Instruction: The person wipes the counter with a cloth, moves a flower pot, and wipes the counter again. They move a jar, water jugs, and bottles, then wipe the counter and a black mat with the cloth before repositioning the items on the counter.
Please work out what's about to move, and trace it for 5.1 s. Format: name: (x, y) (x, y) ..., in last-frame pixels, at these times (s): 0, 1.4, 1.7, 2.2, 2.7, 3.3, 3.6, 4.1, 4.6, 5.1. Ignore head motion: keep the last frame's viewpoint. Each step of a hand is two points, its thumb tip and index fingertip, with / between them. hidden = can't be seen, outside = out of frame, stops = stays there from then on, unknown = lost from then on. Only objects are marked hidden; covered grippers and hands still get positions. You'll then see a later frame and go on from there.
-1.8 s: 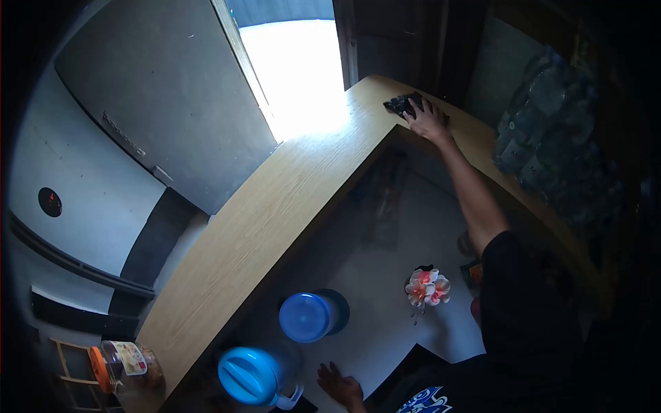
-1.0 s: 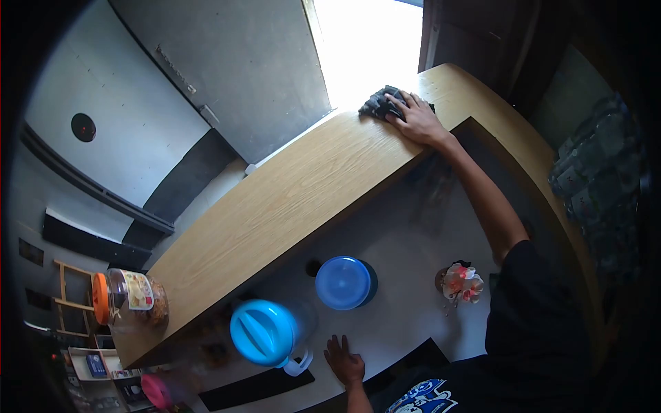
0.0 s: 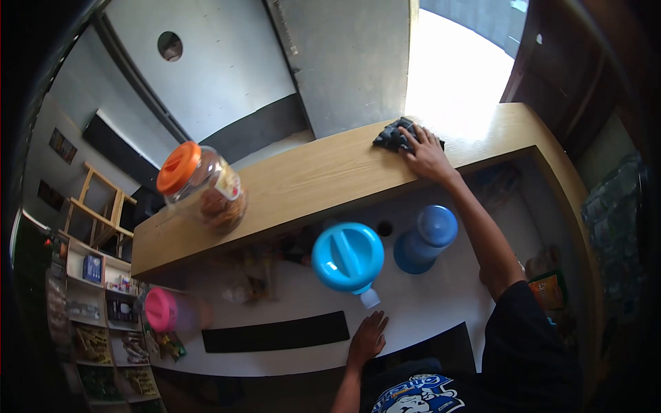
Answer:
dark checkered cloth: (403, 137) (342, 166) (366, 151) (472, 121) (465, 125) (513, 112) (530, 121) (554, 156) (552, 162) (543, 191)
left hand: (382, 336)/(387, 318) (380, 335)/(386, 319) (381, 335)/(387, 318) (380, 335)/(387, 317) (380, 337)/(386, 319) (377, 340)/(384, 319) (377, 340)/(383, 319) (379, 340)/(387, 318) (381, 338)/(387, 320) (402, 332)/(403, 322)
right hand: (400, 152)/(401, 128) (315, 189)/(316, 161) (356, 170)/(351, 144) (450, 113)/(461, 103) (455, 138)/(450, 116) (501, 111)/(503, 99) (522, 122)/(525, 112) (546, 158)/(550, 145) (542, 174)/(545, 148) (548, 190)/(545, 173)

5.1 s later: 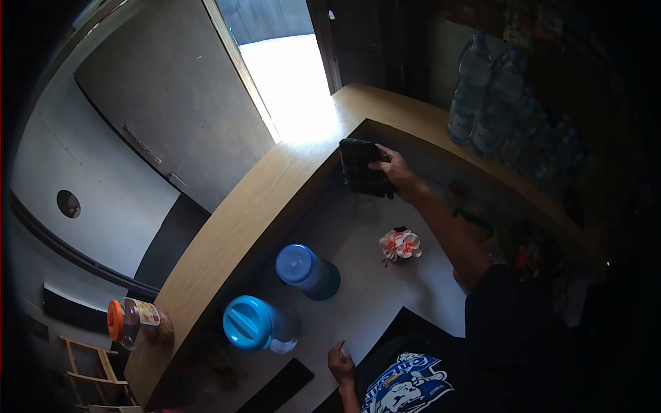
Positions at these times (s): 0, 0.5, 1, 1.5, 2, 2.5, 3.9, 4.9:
dark checkered cloth: (366, 168) (413, 320) (447, 314) (445, 277) (430, 270) (420, 269) (426, 255) (429, 283)
small wooden pot with pink flowers: (399, 247) (399, 247) (397, 252) (421, 266) (408, 277) (400, 269) (403, 253) (413, 261)
left hand: (343, 349)/(340, 341) (377, 315)/(370, 306) (412, 259)/(393, 242) (434, 283)/(417, 264) (414, 293)/(398, 263) (399, 283)/(391, 253) (380, 264)/(405, 254) (422, 286)/(393, 253)
right hand: (369, 164)/(360, 150) (426, 321)/(416, 307) (461, 314)/(457, 300) (451, 300)/(441, 280) (437, 295)/(429, 276) (428, 292)/(418, 275) (421, 283)/(415, 263) (429, 283)/(416, 259)

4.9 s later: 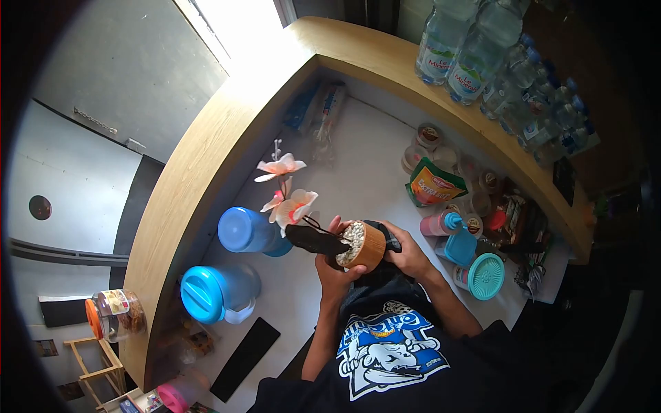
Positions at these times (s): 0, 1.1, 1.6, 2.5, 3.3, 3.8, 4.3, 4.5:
dark checkered cloth: (384, 251) (372, 232) (377, 231) stops
small wooden pot with pink flowers: (351, 243) (337, 224) (348, 169) (305, 14) stops
left hand: (369, 266)/(338, 218) (358, 239)/(334, 225) (359, 193)/(329, 159) (312, 26)/(294, 20) (332, 121)/(334, 116) (253, 331)/(259, 329) (159, 374)/(152, 367) (132, 353)/(116, 344)
right hand: (383, 253)/(368, 223) (375, 232)/(383, 210) (345, 206)/(355, 170) (306, 30)/(312, 14) (326, 58)/(331, 46) (258, 241)/(264, 243) (173, 354)/(162, 336) (140, 337)/(119, 300)

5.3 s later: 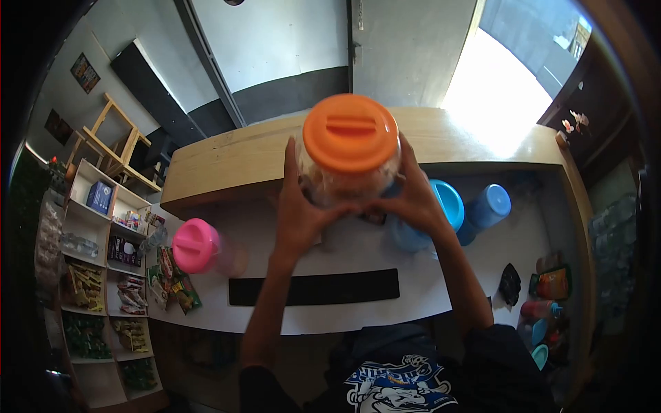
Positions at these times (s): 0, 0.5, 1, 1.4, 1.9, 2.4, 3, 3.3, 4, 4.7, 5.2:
dark checkered cloth: (509, 285) (509, 285) (509, 285) (509, 285) (511, 284) (506, 286) (500, 246) (500, 146) (431, 139) (379, 142) (488, 131)
clear snack jar with orange lid: (350, 155) (374, 273) stops
left hand: (361, 212)/(292, 140) (380, 308)/(339, 265) (377, 305)/(340, 270) (385, 316)/(377, 309) (501, 284)/(492, 281) (509, 280)/(503, 279) (457, 301)/(454, 297) (338, 343)/(339, 342) (261, 318)/(257, 337) stops
right hand: (362, 207)/(396, 126) (383, 304)/(405, 253) (384, 303)/(403, 260) (433, 299)/(440, 281) (515, 293)/(522, 294) (512, 289)/(511, 288) (519, 242)/(508, 232) (503, 150)/(509, 143) (429, 154)/(432, 131) (384, 158)/(381, 132) (476, 132)/(487, 123)

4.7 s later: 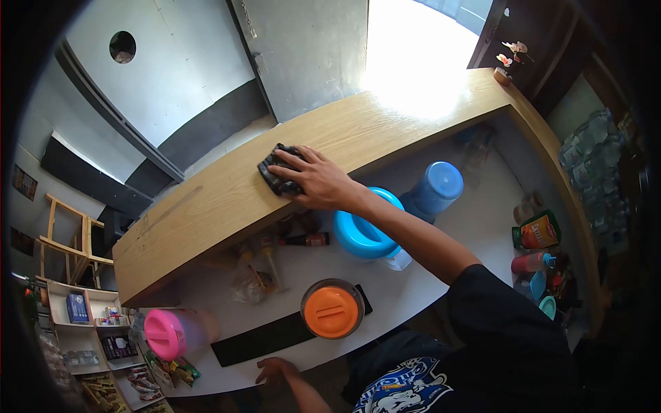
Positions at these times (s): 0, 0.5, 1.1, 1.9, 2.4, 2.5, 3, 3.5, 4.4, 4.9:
dark checkered cloth: (282, 171) (410, 100) (300, 179) (213, 225) (229, 156) (197, 185) (227, 187) (151, 226) (165, 204) (177, 225)
left hand: (256, 367)/(257, 385) (257, 366)/(256, 384) (259, 365)/(256, 383) (251, 382)/(251, 390) (224, 387)/(233, 389) stops
right hand: (288, 192)/(274, 163) (396, 108)/(407, 92) (298, 204)/(286, 173) (212, 251)/(200, 222) (214, 179)/(215, 153) (188, 207)/(184, 181) (215, 210)/(217, 180) (146, 250)/(140, 227) (157, 228)/(152, 206) (167, 247)/(166, 221)

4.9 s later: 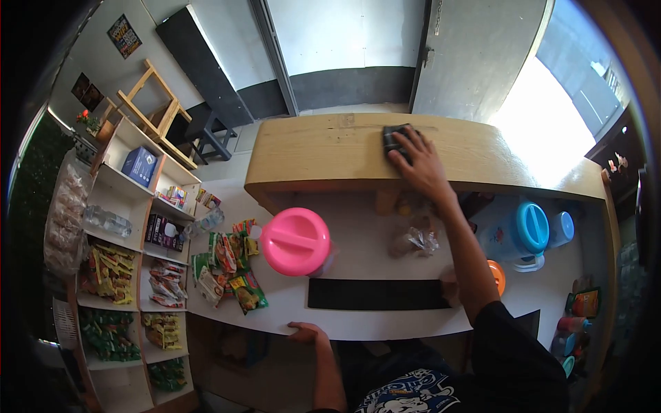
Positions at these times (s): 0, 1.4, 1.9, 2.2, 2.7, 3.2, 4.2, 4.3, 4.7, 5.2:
dark checkered cloth: (400, 144) (271, 129) (293, 129) (252, 143) (402, 133) (274, 134) (378, 125) (346, 138) (473, 157) (499, 144)
left hand: (287, 324)/(288, 332) (236, 323)/(242, 322) (237, 325)/(243, 323) (237, 324)/(243, 323) (238, 325)/(244, 324) (238, 324)/(243, 323) (235, 323)/(245, 324) (235, 322)/(242, 322) (268, 338)/(277, 339) (326, 343)/(329, 345)
right hand: (392, 155)/(397, 133) (263, 144)/(266, 123) (289, 145)/(291, 123) (249, 162)/(245, 143) (390, 141)/(404, 122) (267, 153)/(268, 129) (362, 135)/(373, 115) (339, 156)/(344, 131) (465, 170)/(474, 151) (488, 153)/(495, 136)

